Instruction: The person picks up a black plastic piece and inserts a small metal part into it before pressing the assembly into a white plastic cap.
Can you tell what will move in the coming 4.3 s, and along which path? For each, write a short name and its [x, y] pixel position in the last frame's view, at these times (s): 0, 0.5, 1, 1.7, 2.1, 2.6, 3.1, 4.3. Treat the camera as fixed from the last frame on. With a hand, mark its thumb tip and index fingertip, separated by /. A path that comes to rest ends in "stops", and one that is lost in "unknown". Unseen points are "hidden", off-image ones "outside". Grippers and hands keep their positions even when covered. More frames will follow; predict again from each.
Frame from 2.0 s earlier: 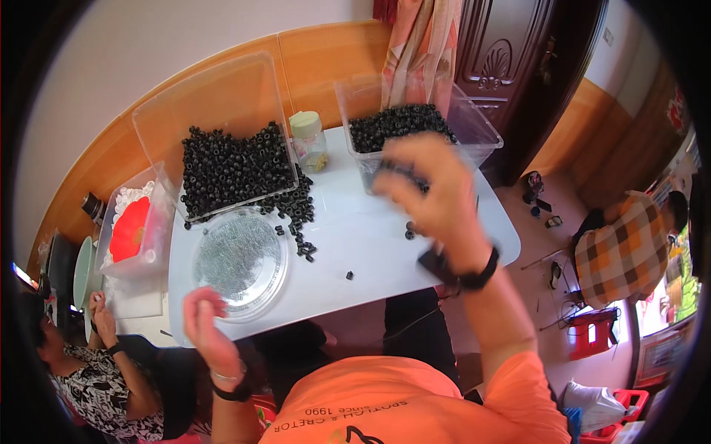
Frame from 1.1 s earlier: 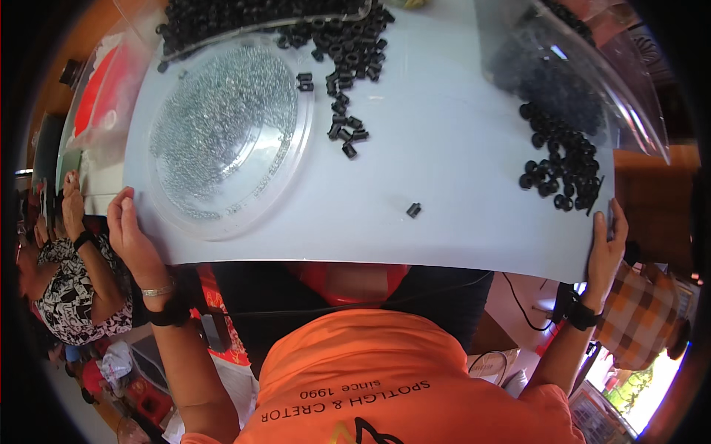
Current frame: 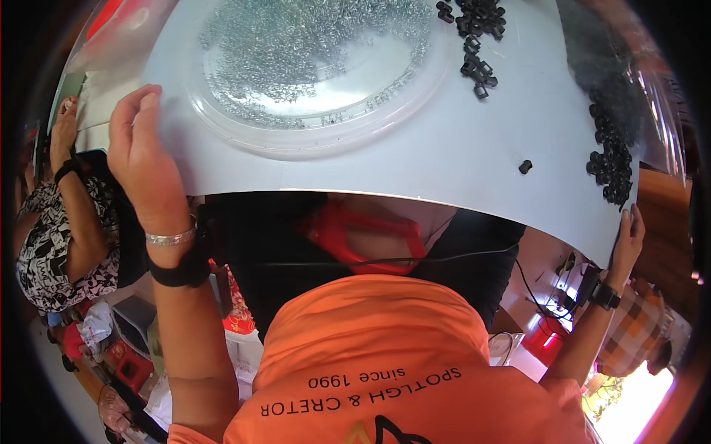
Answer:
left hand: [146, 97]/[155, 87] [157, 90]/[161, 83] [163, 83]/[165, 79] [164, 80]/[167, 76] [166, 83]/[169, 78] [182, 94]/[184, 93] [190, 89]/[194, 84] [306, 160]/[330, 149]
right hand: [628, 213]/[634, 206] [626, 210]/[633, 204] [624, 203]/[631, 198] [622, 198]/[630, 193] [621, 194]/[628, 190] [626, 202]/[632, 196] [631, 200]/[634, 194] [542, 165]/[543, 139]

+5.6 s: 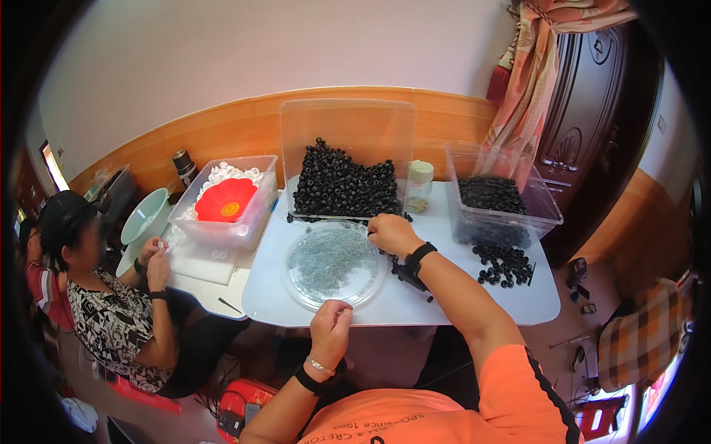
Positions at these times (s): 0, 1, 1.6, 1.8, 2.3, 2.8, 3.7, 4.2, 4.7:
round black plastic cap: hidden [397, 304] [385, 317] [386, 319] [384, 322] [355, 340] [353, 326] [359, 323] [359, 333]
left hand: [347, 311]/[348, 308] [383, 309]/[393, 309] [373, 316]/[392, 321] [373, 317]/[393, 314] [370, 317]/[387, 317] [349, 340]/[361, 343] [348, 327]/[358, 330] [355, 324]/[366, 322] [352, 332]/[362, 334]
right hand: [373, 238]/[373, 233] [402, 310]/[404, 298] [393, 323]/[395, 307] [390, 326]/[391, 312] [388, 327]/[387, 313] [374, 310]/[371, 304] [364, 302]/[357, 296] [369, 327]/[361, 316] [417, 310]/[418, 301]

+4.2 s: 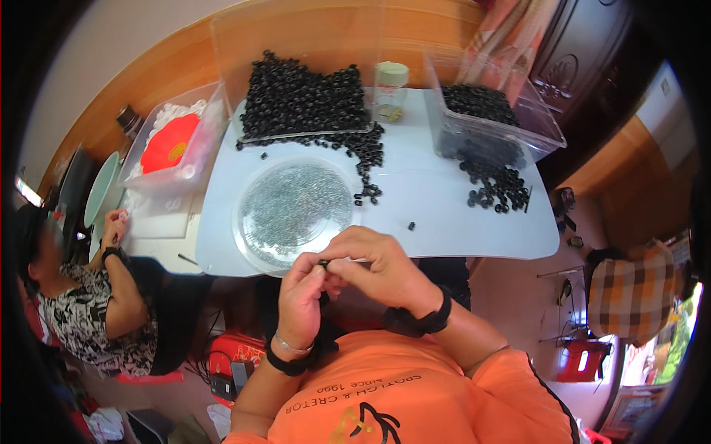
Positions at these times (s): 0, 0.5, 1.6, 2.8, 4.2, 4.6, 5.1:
round black plastic cap: [323, 264] [324, 276] [354, 286] [351, 288] [350, 281] stops
small black plastic insert: [411, 225] hidden [350, 268] [351, 270] [352, 278] stops
left hand: [317, 266]/[331, 262] [315, 277]/[329, 277] [345, 286]/[360, 288] [342, 287]/[357, 289] [340, 275]/[355, 276] stops
right hand: [335, 270]/[322, 257] [394, 241]/[394, 229] [358, 260]/[353, 267] [358, 269]/[350, 268] [357, 288]/[354, 269] stops

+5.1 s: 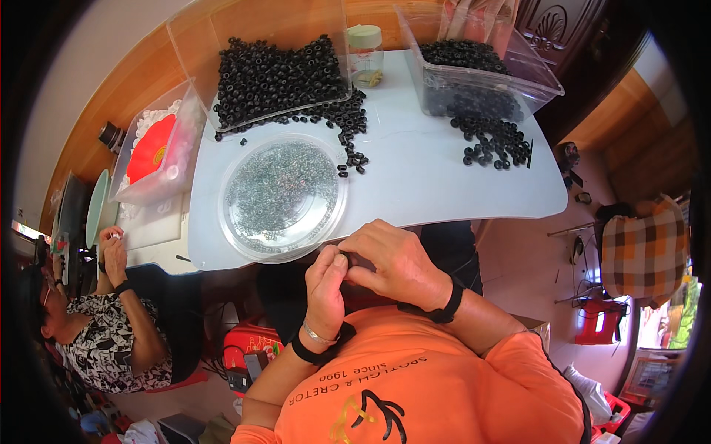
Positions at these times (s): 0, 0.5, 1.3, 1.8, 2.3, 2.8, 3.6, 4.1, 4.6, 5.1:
left hand: [338, 255]/[353, 258] [335, 260]/[352, 260] [338, 266]/[354, 267] [334, 264]/[350, 265] [331, 260]/[343, 262] [338, 261]/[352, 258] [340, 273]/[354, 277] [337, 273]/[348, 279] [302, 266]/[319, 264] unknown
right hand: [353, 266]/[348, 249] [354, 271]/[345, 253] [353, 250]/[345, 249] [357, 248]/[351, 249] [350, 271]/[345, 252] [353, 272]/[346, 254] [354, 281]/[350, 260] [354, 278]/[350, 261] [327, 280]/[334, 272] [313, 273]/[319, 265]

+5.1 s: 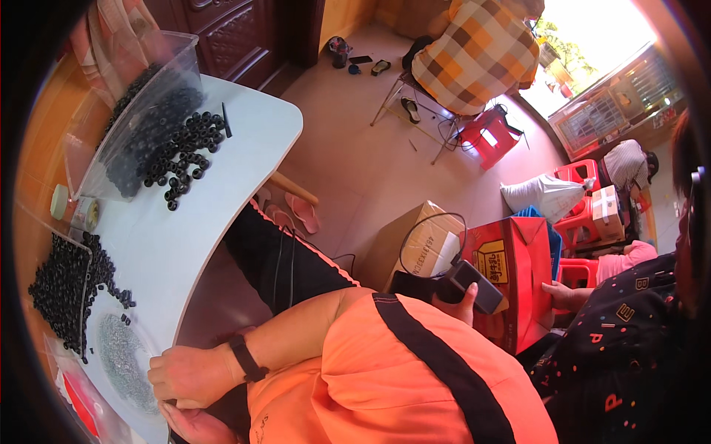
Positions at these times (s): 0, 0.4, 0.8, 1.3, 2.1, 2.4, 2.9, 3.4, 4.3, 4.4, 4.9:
round black plastic cap: hidden hidden hidden hidden hidden hidden hidden [164, 222] [164, 382] [165, 384] [169, 394]
right hand: [181, 405]/[176, 397] [181, 403]/[175, 395] [181, 402]/[175, 393] [182, 400]/[177, 390] [178, 401]/[167, 397] [87, 306]/[70, 288] [165, 201]/[169, 194] [168, 228]/[163, 220] [171, 388]/[151, 385] [171, 390]/[152, 387] [174, 396]/[161, 395]

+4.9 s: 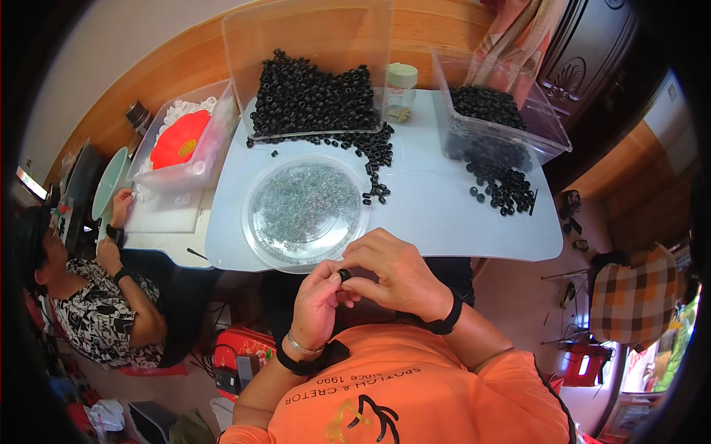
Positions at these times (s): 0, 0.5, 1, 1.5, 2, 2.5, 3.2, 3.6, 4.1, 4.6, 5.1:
round black plastic cap: [343, 274] [325, 279] [319, 277] [320, 277] [310, 274] [307, 234] [295, 225] [302, 236] [311, 253] [285, 234] [311, 247]
left hand: [336, 274]/[349, 274] [318, 279]/[328, 282] [310, 277]/[321, 279] [312, 277]/[322, 279] [303, 274]/[313, 276] [299, 235]/[310, 232] [287, 224]/[301, 228] [291, 233]/[303, 237] [307, 255]/[315, 252] [276, 232]/[289, 235] [306, 248]/[315, 245]
right hand: [352, 282]/[347, 269] [357, 213]/[357, 208] [359, 193]/[361, 192] [321, 237]/[318, 235] [329, 232]/[322, 229] [312, 223]/[309, 222] [311, 222]/[312, 224] [310, 216]/[318, 236] [312, 235]/[323, 251] [324, 229]/[318, 226] [329, 244]/[323, 239]

